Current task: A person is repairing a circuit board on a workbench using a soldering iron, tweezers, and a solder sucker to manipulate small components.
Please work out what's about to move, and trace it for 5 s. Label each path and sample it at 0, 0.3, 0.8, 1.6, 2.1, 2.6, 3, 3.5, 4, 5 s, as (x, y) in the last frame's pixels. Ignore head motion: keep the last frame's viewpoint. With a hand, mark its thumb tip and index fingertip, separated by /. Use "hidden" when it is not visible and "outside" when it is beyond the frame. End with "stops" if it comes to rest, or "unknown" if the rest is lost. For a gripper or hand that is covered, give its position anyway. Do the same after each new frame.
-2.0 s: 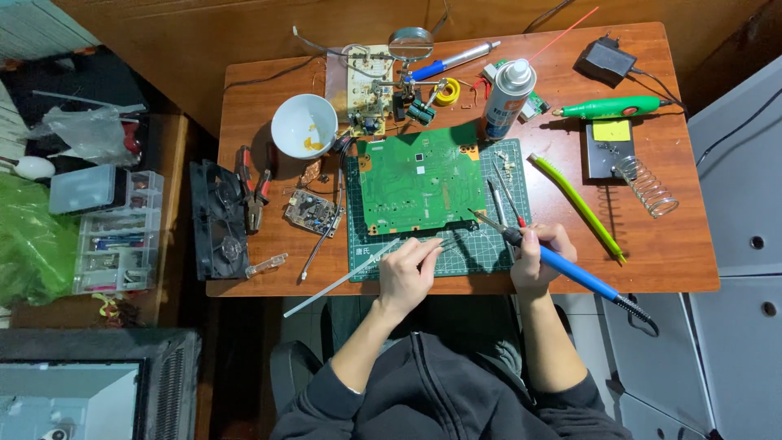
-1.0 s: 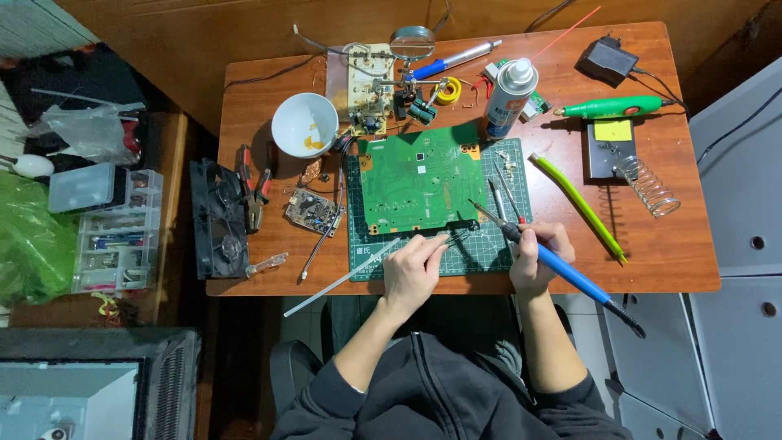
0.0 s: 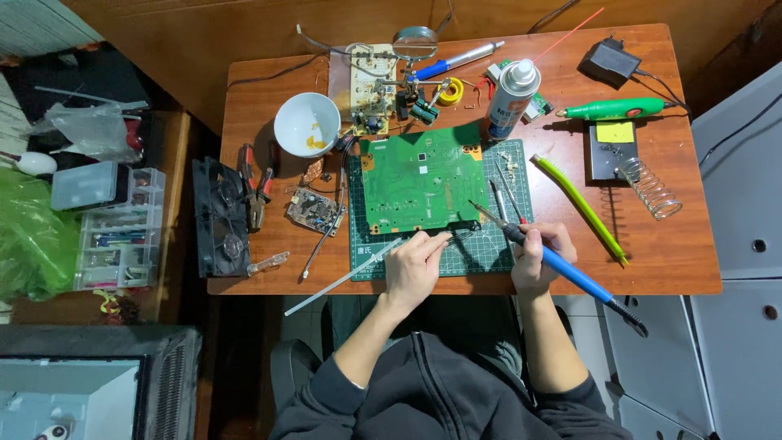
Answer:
blue soldering iron: (558, 263) (560, 261) (561, 259) (512, 236) (502, 236) (489, 233) (524, 242) (558, 238) (556, 239) (535, 251)
black curved tweezers: (445, 241) (442, 241) (435, 241) (366, 203) (366, 202) (359, 208) (362, 211) (373, 221) (449, 248) (446, 241)
left hand: (444, 242)/(451, 238) (442, 244)/(448, 238) (437, 244)/(440, 242) (384, 214)/(363, 228) (378, 211)/(364, 227) (367, 215)/(355, 233) (373, 218)/(359, 236) (400, 233)/(365, 242) (442, 263)/(444, 249) (437, 245)/(448, 238)
right hand: (533, 226)/(521, 226) (539, 226)/(527, 225) (537, 225)/(524, 225) (491, 216)/(499, 194) (480, 219)/(487, 194) (470, 224)/(473, 201) (504, 219)/(510, 196) (550, 217)/(556, 193) (550, 220)/(554, 195) (524, 242)/(522, 214)

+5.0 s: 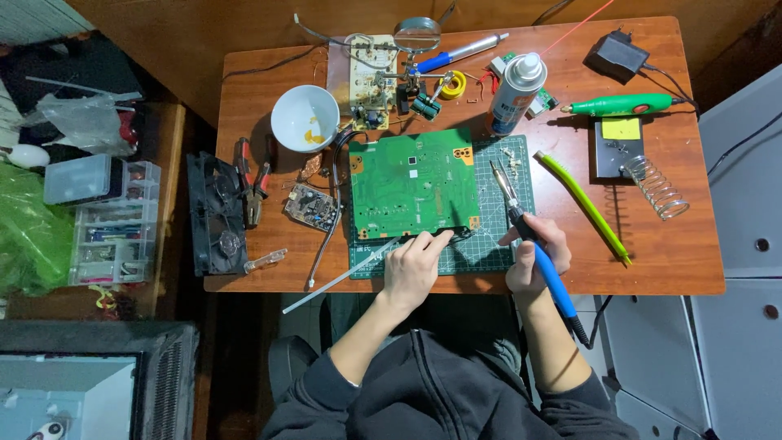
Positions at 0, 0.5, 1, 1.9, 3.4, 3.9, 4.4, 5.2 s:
blue soldering iron: (539, 252) (536, 254) (535, 255) (540, 255) (537, 202) (532, 201) (514, 202) (522, 210)
black curved tweezers: (447, 240) (447, 237) (444, 238) (436, 235) (421, 171) stops
left hand: (438, 244)/(450, 237) (434, 244)/(450, 236) (432, 244)/(448, 238) (421, 245)/(436, 239) (406, 180)/(417, 171) (407, 179)/(420, 174) stops
right hand: (528, 243)/(526, 214) (525, 243)/(521, 215) (526, 246)/(519, 216) (527, 243)/(519, 215) (509, 169)/(507, 177) (503, 168)/(509, 166) (490, 174)/(500, 158) (490, 182)/(499, 168)

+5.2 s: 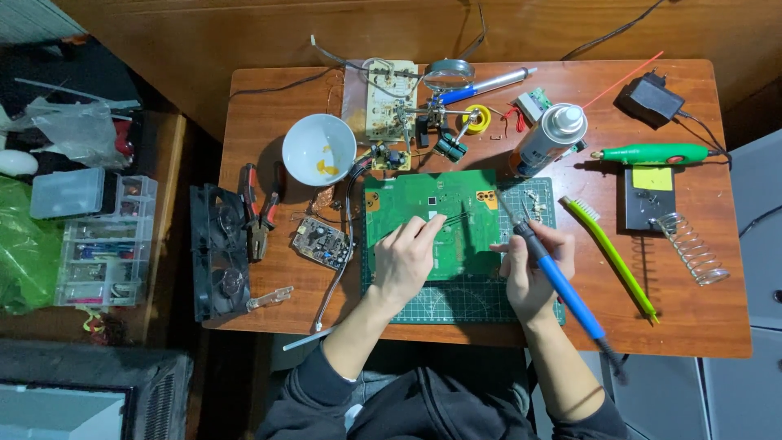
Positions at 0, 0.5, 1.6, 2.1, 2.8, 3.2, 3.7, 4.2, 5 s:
blue soldering iron: (553, 274) (567, 270) (566, 271) (567, 272) (572, 271) stops
right hand: (520, 240)/(530, 225) (527, 238)/(523, 229) (521, 238)/(516, 232) (520, 238)/(516, 232) (524, 236)/(519, 231) (525, 236)/(520, 231) (521, 236)/(516, 232) (522, 237)/(516, 232) (529, 236)/(522, 231)

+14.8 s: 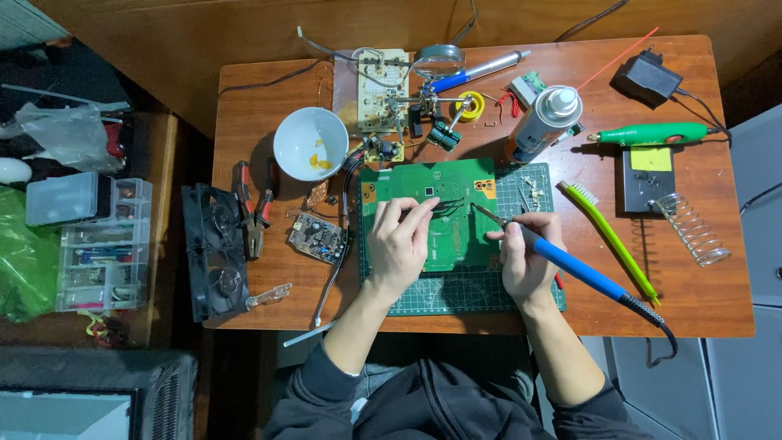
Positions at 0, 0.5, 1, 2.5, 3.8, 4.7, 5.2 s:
blue soldering iron: (566, 262) (567, 263) (562, 265) (565, 265) (628, 279) stops
black curved tweezers: (436, 207) (436, 207) (436, 206) (437, 205) (462, 252) (475, 283) (470, 286)
left hand: (426, 212)/(436, 204) (426, 212)/(436, 204) (426, 212)/(435, 204) (426, 211)/(437, 202) (467, 267)/(462, 243) (469, 290)/(466, 279) (475, 290)/(473, 281)
right hand: (517, 223)/(512, 222) (517, 224)/(514, 222) (513, 227)/(511, 222) (518, 225)/(513, 223) (598, 237)/(594, 229) (598, 244)/(592, 236) (593, 246)/(587, 238)

